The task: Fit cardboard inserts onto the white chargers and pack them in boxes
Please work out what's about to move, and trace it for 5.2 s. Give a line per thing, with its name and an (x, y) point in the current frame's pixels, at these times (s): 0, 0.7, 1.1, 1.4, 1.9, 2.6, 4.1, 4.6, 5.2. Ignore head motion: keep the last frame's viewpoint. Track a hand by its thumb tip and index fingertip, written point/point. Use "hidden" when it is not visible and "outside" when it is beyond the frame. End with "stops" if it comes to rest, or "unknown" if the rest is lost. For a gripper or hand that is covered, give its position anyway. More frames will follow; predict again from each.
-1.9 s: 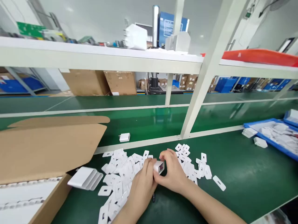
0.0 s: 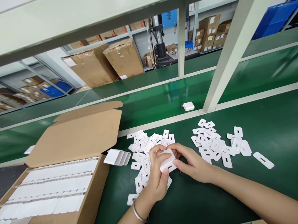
white charger: (167, 159) (170, 157) (170, 157) (170, 158) (173, 157) (163, 148) outside outside outside
white charger: (30, 150) (30, 150) (30, 150) (30, 150) (30, 150) (158, 112) (184, 128) stops
white slotted insert: (170, 167) (172, 165) (172, 166) (172, 165) (175, 163) (164, 154) hidden hidden hidden
left hand: (166, 168)/(171, 156) (169, 165)/(176, 152) (169, 164)/(179, 154) (169, 163)/(179, 153) (173, 164)/(177, 153) (161, 155)/(157, 142) outside outside/(1, 221) (17, 206)/outside
right hand: (171, 161)/(166, 155) (169, 164)/(170, 155) (170, 164)/(172, 156) (170, 161)/(172, 156) (170, 163)/(172, 153) (162, 114)/(159, 108) (212, 118)/(209, 118) (210, 120)/(209, 119) (211, 118)/(210, 117)

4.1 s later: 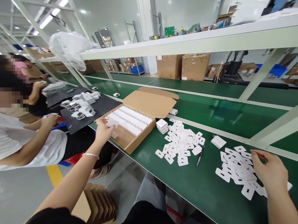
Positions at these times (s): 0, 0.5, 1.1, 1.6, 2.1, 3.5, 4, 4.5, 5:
white charger: (173, 112) (173, 112) (173, 112) (173, 112) (231, 130) (202, 150) (208, 149) (207, 151) (206, 151)
white slotted insert: hidden hidden hidden hidden (242, 159) (202, 156) (204, 161) stops
left hand: (114, 125)/(106, 120) (112, 125)/(112, 120) (118, 118)/(105, 117) (164, 111)/(165, 107) (222, 133)/(221, 126) (203, 157)/(204, 153) (202, 158)/(205, 149) (200, 158)/(210, 153) (201, 157)/(211, 155)
right hand: (253, 153)/(249, 152) (250, 154)/(248, 153) (252, 153)/(251, 153) (246, 157)/(249, 155) (245, 159)/(243, 157) (205, 154)/(202, 152) (205, 157)/(206, 150) (203, 158)/(204, 150) (204, 157)/(204, 152)

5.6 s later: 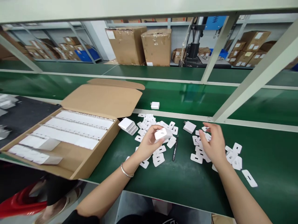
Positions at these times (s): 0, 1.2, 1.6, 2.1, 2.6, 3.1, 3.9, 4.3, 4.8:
white charger: (189, 127) (189, 127) (189, 127) (191, 129) (177, 141) (172, 148) (173, 147) (177, 144) (177, 144)
white charger: (163, 134) (46, 144) (40, 150) hidden hidden hidden hidden hidden hidden
white slotted insert: hidden hidden hidden (197, 132) (200, 133) (187, 140) (175, 152) (177, 148) (178, 149)
left hand: (165, 137)/(163, 129) (60, 132)/(34, 130) (133, 124)/(134, 117) (191, 134)/(195, 126) (177, 145)/(182, 132) (168, 140)/(178, 143) (174, 150)/(179, 144) (175, 148)/(180, 140) (175, 148)/(183, 142)
right hand: (201, 131)/(202, 124) (207, 128)/(211, 124) (198, 133)/(199, 128) (204, 134)/(201, 131) (204, 135)/(202, 136) (185, 142)/(188, 139) (180, 147)/(177, 140) (182, 145)/(179, 139) (183, 145)/(179, 139)

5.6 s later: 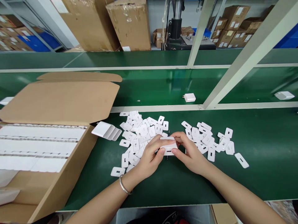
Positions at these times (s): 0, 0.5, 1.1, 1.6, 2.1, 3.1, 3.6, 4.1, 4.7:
white charger: (168, 145) (170, 146) (170, 144) (169, 146) (169, 146) (87, 137) outside outside (2, 184)
white slotted insert: (169, 151) (171, 151) (170, 151) (170, 150) (170, 151) (80, 143) hidden hidden hidden
left hand: (166, 148)/(176, 142) (169, 153)/(176, 141) (164, 147)/(175, 141) (162, 147)/(175, 141) (167, 151)/(176, 142) (93, 141)/(76, 127) outside (1, 175)/outside (133, 101)/(127, 92)
right hand: (170, 148)/(171, 141) (172, 148)/(172, 141) (170, 151)/(172, 140) (171, 147)/(172, 142) (170, 151)/(172, 141) (193, 119)/(194, 114) (191, 122)/(192, 116) (190, 121)/(192, 115) (189, 125)/(186, 121)

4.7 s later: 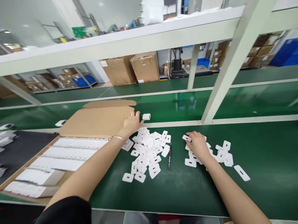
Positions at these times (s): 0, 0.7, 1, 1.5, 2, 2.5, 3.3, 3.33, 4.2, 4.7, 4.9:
white charger: (146, 116) (161, 129) (163, 150) (174, 154) (178, 155) (180, 158) (181, 159) (181, 160) (182, 162) (183, 164) (183, 165)
white slotted insert: (187, 138) (186, 138) (179, 139) (170, 145) (164, 151) (164, 154) (164, 156) (165, 156) (165, 158) (165, 160) (165, 161)
left hand: (142, 120)/(138, 114) (161, 124)/(169, 124) (156, 145)/(166, 144) (154, 145)/(164, 144) (164, 153)/(167, 147) (164, 156)/(168, 148) (164, 155)/(171, 148) (165, 156)/(171, 149) (162, 155)/(172, 152) (167, 161)/(171, 150) (166, 161)/(171, 151)
right hand: (188, 139)/(186, 135) (189, 138)/(184, 135) (181, 139)/(179, 136) (173, 143)/(174, 142) (167, 150)/(170, 148) (167, 151)/(165, 146) (169, 153)/(166, 146) (169, 153)/(166, 147) (166, 157)/(168, 150) stops

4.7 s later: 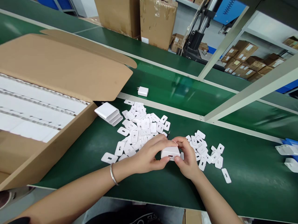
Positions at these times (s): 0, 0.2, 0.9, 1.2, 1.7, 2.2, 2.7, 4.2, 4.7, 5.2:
white charger: (170, 152) (170, 153) (167, 133) (162, 129) (69, 130) outside outside outside outside outside
white slotted insert: (170, 157) (170, 158) (169, 139) (166, 134) hidden hidden hidden hidden hidden hidden
white slotted insert: hidden hidden (201, 135) (202, 133) (201, 131) (196, 131) (194, 131) (191, 132) (190, 134) (186, 133)
left hand: (171, 157)/(179, 146) (170, 157)/(179, 147) (164, 141)/(164, 125) (165, 140)/(157, 116) (62, 135)/(50, 116) outside outside outside (159, 106)/(161, 97) (178, 107)/(179, 100)
right hand: (174, 154)/(172, 143) (173, 153)/(172, 142) (198, 131)/(199, 128) (199, 133)/(199, 130) (200, 130)/(199, 128) (199, 131)/(195, 129) (197, 132)/(194, 129) (192, 134)/(190, 131) (191, 135)/(189, 134) (190, 135)/(186, 134)

